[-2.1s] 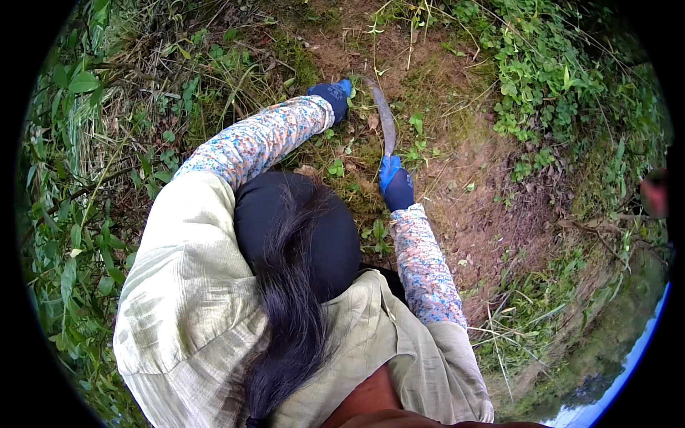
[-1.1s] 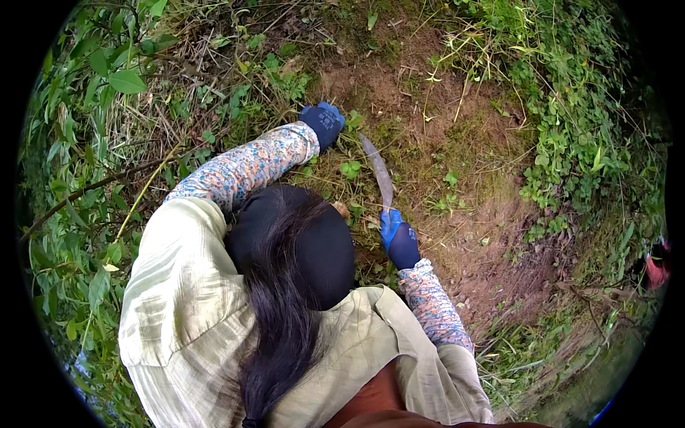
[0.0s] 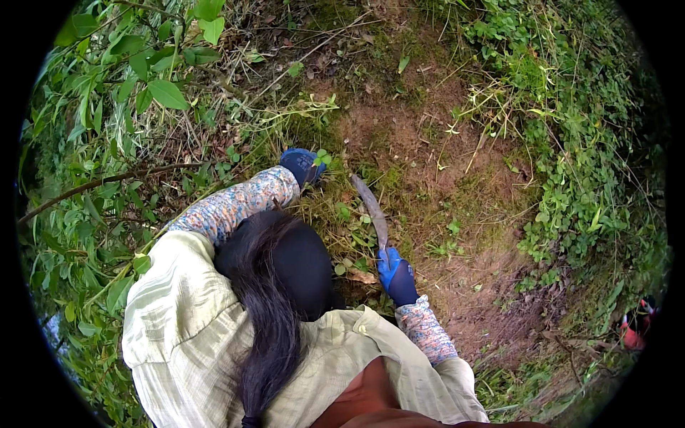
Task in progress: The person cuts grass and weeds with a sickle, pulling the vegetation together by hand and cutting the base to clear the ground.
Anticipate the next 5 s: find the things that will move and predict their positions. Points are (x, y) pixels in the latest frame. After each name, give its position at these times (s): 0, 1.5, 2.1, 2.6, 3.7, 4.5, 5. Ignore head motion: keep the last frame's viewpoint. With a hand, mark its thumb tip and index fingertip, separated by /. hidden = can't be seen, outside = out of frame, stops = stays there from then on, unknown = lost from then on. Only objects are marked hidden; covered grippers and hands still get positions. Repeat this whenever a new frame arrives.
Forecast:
curved metal sickle: (376, 212) (371, 199) (327, 135) (355, 130) (335, 155) (393, 150) (300, 216)
left hand: (317, 173)/(311, 172) (306, 146)/(278, 104) (267, 147)/(264, 145) (287, 201)/(277, 173) (286, 182)/(281, 138) (289, 218)/(284, 194) (259, 230)/(250, 219)
right hand: (383, 250)/(387, 252) (374, 237)/(378, 239) (340, 176)/(346, 175) (373, 178)/(379, 182) (353, 198)/(360, 199) (412, 221)/(413, 224) (329, 242)/(335, 237)

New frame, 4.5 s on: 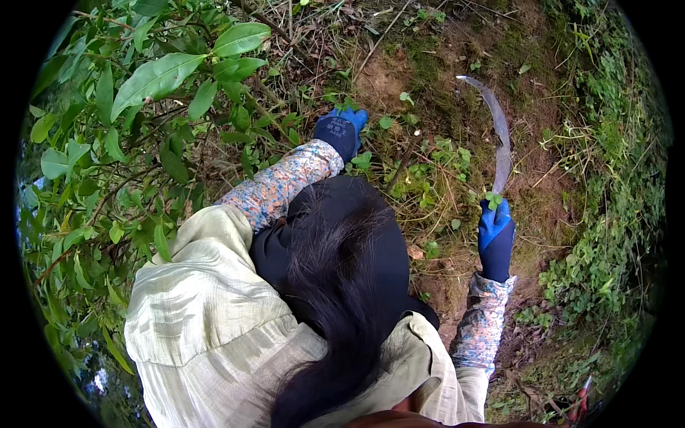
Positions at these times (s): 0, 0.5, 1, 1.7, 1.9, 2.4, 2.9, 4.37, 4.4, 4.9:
curved metal sickle: (501, 131) (374, 147) (515, 209) (435, 97) (490, 149) (516, 181) (495, 126) (476, 245) (489, 237) (473, 204)
clump of cut grass, moss and weeds: (430, 182) (430, 182) (473, 209) (435, 152) (435, 152) (435, 152) (435, 152) (435, 152) (435, 152) (472, 254)
left hand: (356, 144)/(361, 119) (306, 145)/(301, 130) (445, 183)/(459, 163) (321, 88)/(313, 77) (315, 61)/(307, 51) (341, 70)/(330, 60) (319, 61)/(308, 56) (413, 105)/(430, 80) (417, 99)/(435, 80) (421, 181)/(418, 173)
right hand: (489, 202)/(485, 206) (392, 186)/(398, 184) (516, 257)/(514, 264) (443, 166)/(443, 164) (476, 214)/(473, 210) (487, 244)/(479, 239) (480, 171)/(483, 166) (455, 291)/(466, 281) (459, 287)/(470, 278) (448, 243)/(459, 237)

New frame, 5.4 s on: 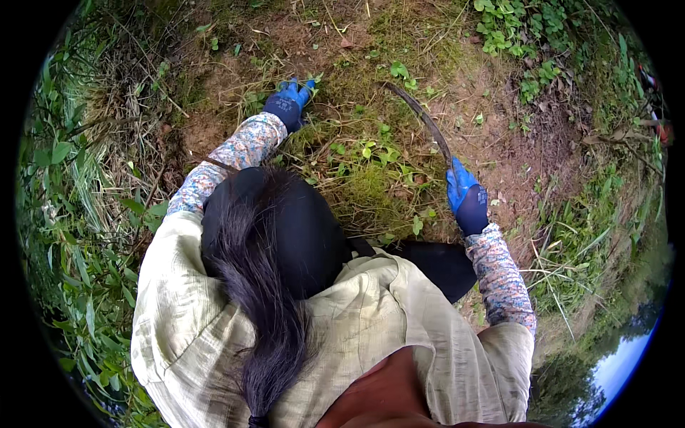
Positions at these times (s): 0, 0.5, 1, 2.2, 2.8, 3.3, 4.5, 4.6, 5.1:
curved metal sickle: (428, 122) (426, 191) (415, 178) (492, 269) (530, 257) (447, 157) (505, 119) (511, 115) (521, 97)
clump of cut grass, moss and weeds: (366, 177) (372, 197) (395, 182) (508, 245) hidden hidden hidden hidden hidden
left hand: (299, 118)/(307, 84) (335, 156)/(333, 143) (344, 104)/(355, 93) (427, 156)/(443, 137) (512, 127)/(506, 112) outside outside outside outside
right hand: (451, 176)/(455, 160) (444, 229)/(444, 212) (422, 221)/(426, 209) (475, 303)/(469, 292) (506, 300)/(524, 290) (462, 187)/(461, 187) (522, 151)/(521, 166) (527, 145)/(527, 162) (539, 136)/(539, 155)

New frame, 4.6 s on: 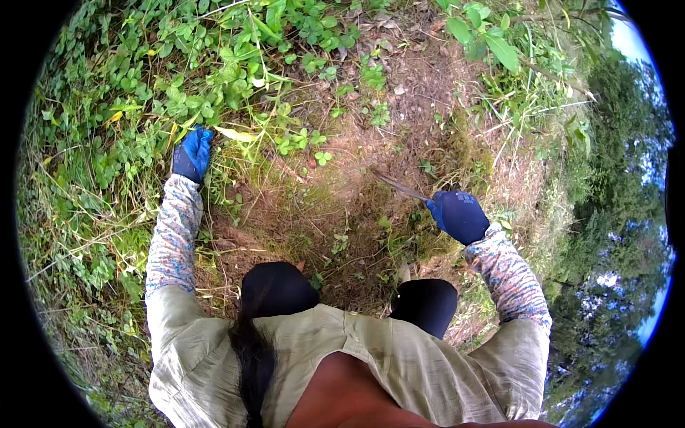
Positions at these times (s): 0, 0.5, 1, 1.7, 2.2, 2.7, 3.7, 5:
curved metal sickle: (400, 187) (395, 181) (503, 96) (481, 94) (429, 66) (336, 82) (330, 65) (404, 73)
bunch of leafy green weeds: (273, 64) (273, 64) (273, 64) (273, 64) (273, 64) (273, 64) (283, 4) (211, 138)
left hand: (206, 136)/(206, 131) (218, 124)/(213, 119) (190, 134)/(178, 120) (428, 79)/(426, 70) (182, 188)/(176, 154) (342, 84)/(350, 70) (284, 25)/(284, 17) (365, 116)/(380, 68)
right hand: (431, 205)/(440, 211) (433, 198)/(443, 198) (484, 141)/(478, 138) (463, 136)/(454, 133) (421, 117)/(413, 123) (349, 139)/(342, 140) (344, 98)/(341, 106) (400, 121)/(392, 128)

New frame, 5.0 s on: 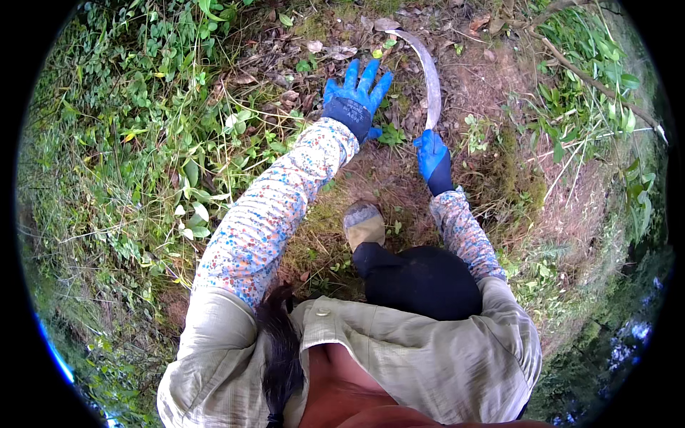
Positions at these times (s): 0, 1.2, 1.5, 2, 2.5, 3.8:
curved metal sickle: (431, 77) (410, 99) (351, 178) (319, 58) (331, 210) (373, 97)
bunch of leafy green weeds: (230, 139) (230, 139) (199, 128) (190, 157) (200, 141) (181, 202)
left hand: (377, 129)/(389, 74) (333, 153)/(328, 146) (211, 132)/(207, 127) (310, 159)/(309, 109) (255, 139)/(254, 130) (209, 230)/(207, 223)
right hand: (426, 134)/(419, 140) (420, 166)/(416, 167) (381, 222)/(380, 226) (355, 100)/(362, 105) (382, 237)/(385, 234) (400, 157)/(398, 161)

